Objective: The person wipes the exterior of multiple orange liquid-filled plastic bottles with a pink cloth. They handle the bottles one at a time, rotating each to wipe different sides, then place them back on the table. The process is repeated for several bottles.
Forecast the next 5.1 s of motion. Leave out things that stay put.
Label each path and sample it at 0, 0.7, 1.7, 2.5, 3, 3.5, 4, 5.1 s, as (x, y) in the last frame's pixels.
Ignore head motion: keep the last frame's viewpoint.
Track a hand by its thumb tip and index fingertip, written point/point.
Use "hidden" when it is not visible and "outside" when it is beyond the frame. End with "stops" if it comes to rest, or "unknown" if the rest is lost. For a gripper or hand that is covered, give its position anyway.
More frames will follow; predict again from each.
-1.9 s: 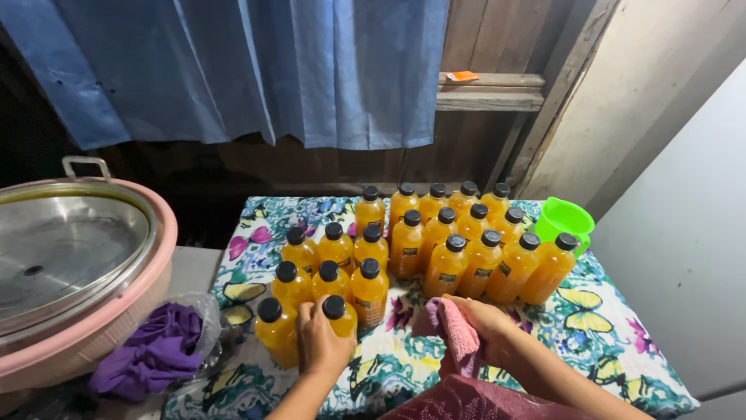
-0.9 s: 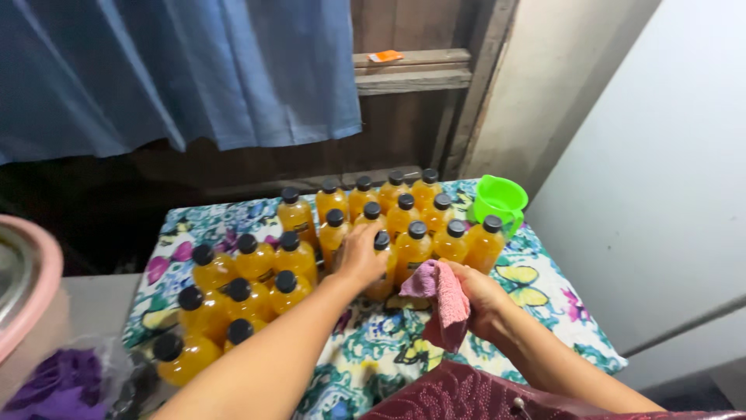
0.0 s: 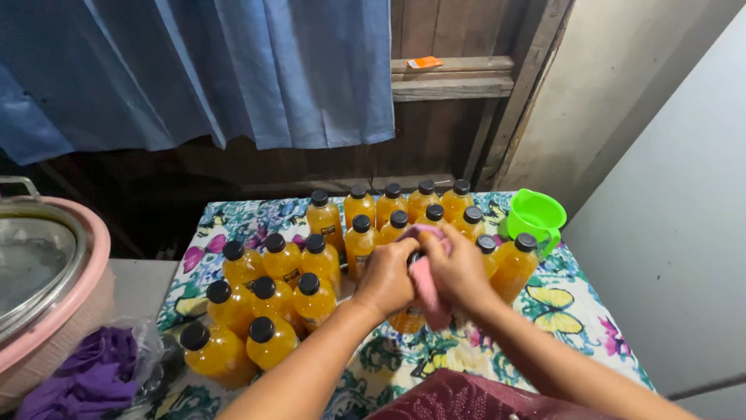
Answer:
pink cloth: (428, 283) (457, 271) (456, 322) (439, 340) (436, 341) (375, 346) (354, 342) (356, 289)
orange drink bottle with black cap: (408, 299) (408, 280) (419, 250) (402, 283) (360, 301) (332, 359) (316, 341) (326, 344)
left hand: (427, 266)/(426, 248) (443, 245)/(435, 222) (449, 211)/(396, 185) (436, 275)/(417, 226) (393, 289)/(369, 253) (376, 344)/(350, 292) (281, 336)/(290, 308) (352, 299)/(367, 276)
right hand: (423, 237)/(424, 238) (436, 212)/(414, 224) (458, 251)/(428, 253) (420, 252)/(401, 262) (400, 276)/(395, 277) (332, 339)/(331, 308) (319, 325)/(322, 294) (379, 251)/(373, 244)

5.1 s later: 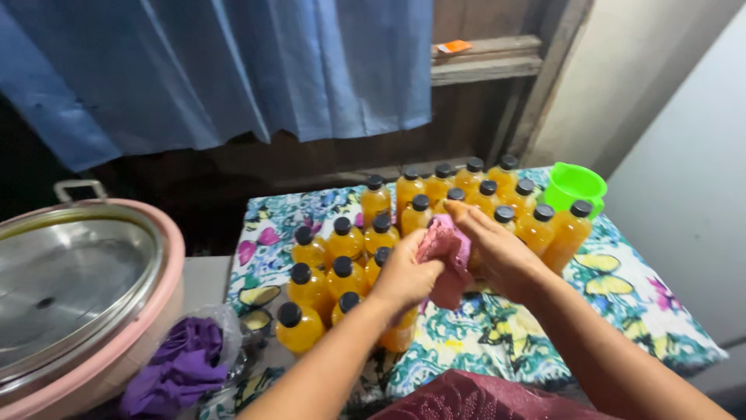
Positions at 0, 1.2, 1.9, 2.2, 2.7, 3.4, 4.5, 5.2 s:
pink cloth: (444, 257) (547, 239) (520, 263) (541, 219) (581, 281) (579, 260) (561, 287) (525, 168)
orange drink bottle with black cap: (416, 218) (443, 245) (542, 212) (551, 222) (608, 202) (568, 220) (575, 215) (514, 248)
left hand: (444, 265)/(455, 243) (441, 227)/(434, 214) (543, 184)/(533, 167) (555, 189)/(552, 172) (599, 170)/(598, 151) (575, 180)/(562, 181) (598, 187)/(581, 184) (531, 203)/(518, 200)
right hand: (466, 218)/(452, 215) (548, 212)/(529, 207) (515, 218)/(504, 236) (542, 172)/(525, 178) (565, 218)/(521, 238) (544, 207)/(520, 211) (521, 257)/(509, 264) (544, 189)/(529, 169)

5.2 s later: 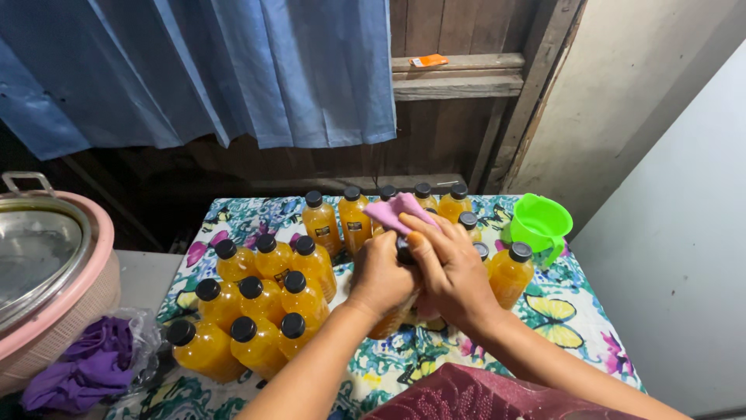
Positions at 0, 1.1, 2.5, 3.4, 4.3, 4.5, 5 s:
pink cloth: (402, 217) (444, 307) (396, 282) (404, 270) (405, 260) (418, 313) (415, 354)
orange drink bottle with black cap: (395, 297) (348, 279) (333, 275) stops
orange drink bottle with black cap: (321, 224) (321, 224) (311, 219) (309, 221) (357, 246) (377, 268) (383, 297)
left hand: (424, 251)/(415, 244) (365, 257)/(352, 254) (316, 206)/(310, 199) (308, 211)/(308, 199) (393, 192)/(390, 174) (410, 209)/(412, 192) (427, 221)/(433, 200)
right hand: (415, 243)/(409, 218) (440, 262)/(433, 289) (395, 228)/(386, 264) (408, 225)/(394, 248) (419, 199)/(400, 218) (429, 231)/(410, 252) (428, 278)/(405, 284)

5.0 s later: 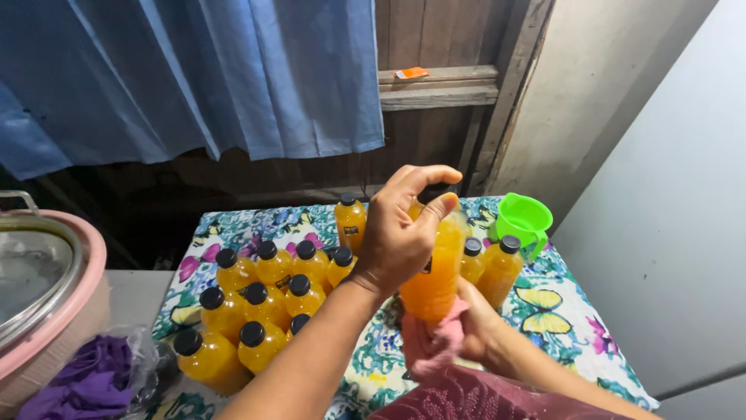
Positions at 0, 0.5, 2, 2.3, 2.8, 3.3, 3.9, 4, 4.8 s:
pink cloth: (431, 341) (432, 326) (444, 309) (463, 229) (456, 317) (418, 318) (369, 330) (369, 330) (435, 254)
orange drink bottle with black cap: (302, 331) (302, 331) (302, 331) (302, 331) (302, 331) (302, 331) (312, 356) (311, 355) (314, 338)
orange drink bottle with black cap: (434, 257) (421, 247) (436, 219) (445, 233) (430, 252) (383, 298) (332, 318) (331, 318) (342, 304)
left hand: (449, 202)/(453, 182) (463, 218)/(420, 192) (472, 234)/(418, 184) (452, 258)/(429, 203) (441, 280)/(412, 230) (403, 326)/(370, 269) (328, 316)/(316, 280) (328, 315)/(316, 278) (358, 297)/(347, 261)
right hand: (437, 267)/(415, 275) (449, 256)/(424, 262) (455, 239)/(434, 247) (472, 183)/(445, 199) (433, 235)/(428, 267) (380, 291)/(376, 268) (342, 314)/(335, 295) (341, 314)/(332, 295) (411, 245)/(414, 229)

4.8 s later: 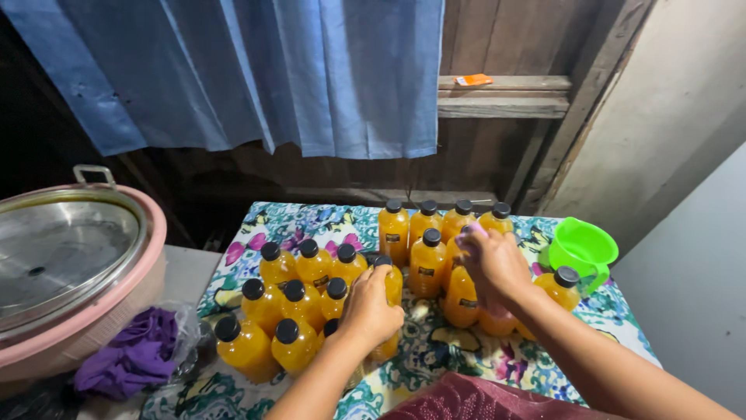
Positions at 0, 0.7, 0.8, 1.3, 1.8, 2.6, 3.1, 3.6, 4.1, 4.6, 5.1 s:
pink cloth: (480, 271) (498, 324) (503, 328) (536, 266) (549, 294) (504, 301) (479, 291) (563, 304) (540, 280) (474, 349) (475, 335)
orange drink bottle with black cap: (463, 296) (469, 315) (466, 321) (472, 287) (488, 296) (479, 269) (459, 269) (500, 309) (497, 244) (487, 232) (488, 229)
left hand: (394, 305)/(386, 267) (446, 332)/(433, 288) (457, 338)/(435, 283) (497, 307)/(475, 251) (507, 313)/(486, 251) (502, 278)/(479, 231) (474, 257)/(467, 228) (477, 326)/(510, 273) (508, 266)/(476, 225) (495, 229)/(470, 209) (498, 227)/(474, 205)
right hand: (455, 258)/(460, 241) (465, 288)/(464, 270) (467, 291)/(468, 275) (512, 210)/(516, 207) (498, 248)/(476, 219) (506, 206)/(478, 217) (448, 250)/(482, 191) (499, 275)/(461, 247) (488, 192)/(482, 187) (480, 251)/(442, 267) (473, 253)/(463, 256)

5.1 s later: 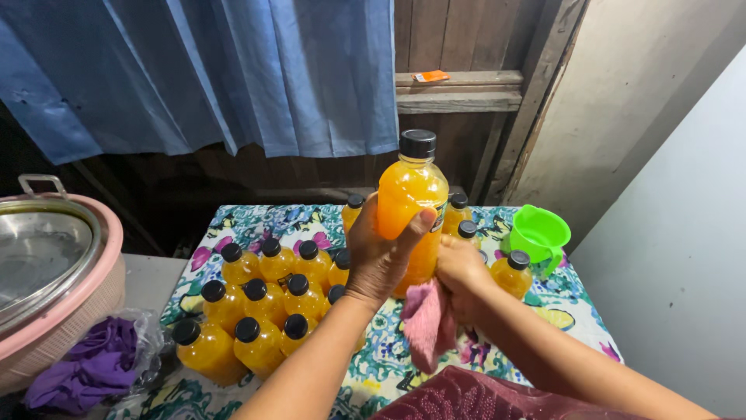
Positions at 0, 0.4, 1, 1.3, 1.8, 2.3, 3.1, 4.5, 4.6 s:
pink cloth: (427, 322) (443, 287) (439, 331) (409, 357) (372, 372) (364, 368) (393, 298) (542, 281) (540, 281)
orange drink bottle with black cap: (411, 213) (413, 235) (397, 299) (377, 337) (341, 361) (330, 359) (341, 343) stops
left hand: (428, 213)/(412, 195) (432, 236)/(410, 216) (420, 314)/(403, 280) (371, 349)/(374, 313) (314, 318)/(325, 305) (331, 342)/(336, 321) (393, 251)/(396, 257) (476, 271)/(458, 253) (475, 269)/(455, 255)
right hand: (423, 244)/(414, 247) (455, 172)/(432, 195) (389, 282)/(397, 243) (371, 328)/(374, 290) (338, 365)/(338, 331) (344, 374)/(341, 323) (460, 224)/(462, 229) (561, 240)/(538, 233) (555, 237)/(533, 231)

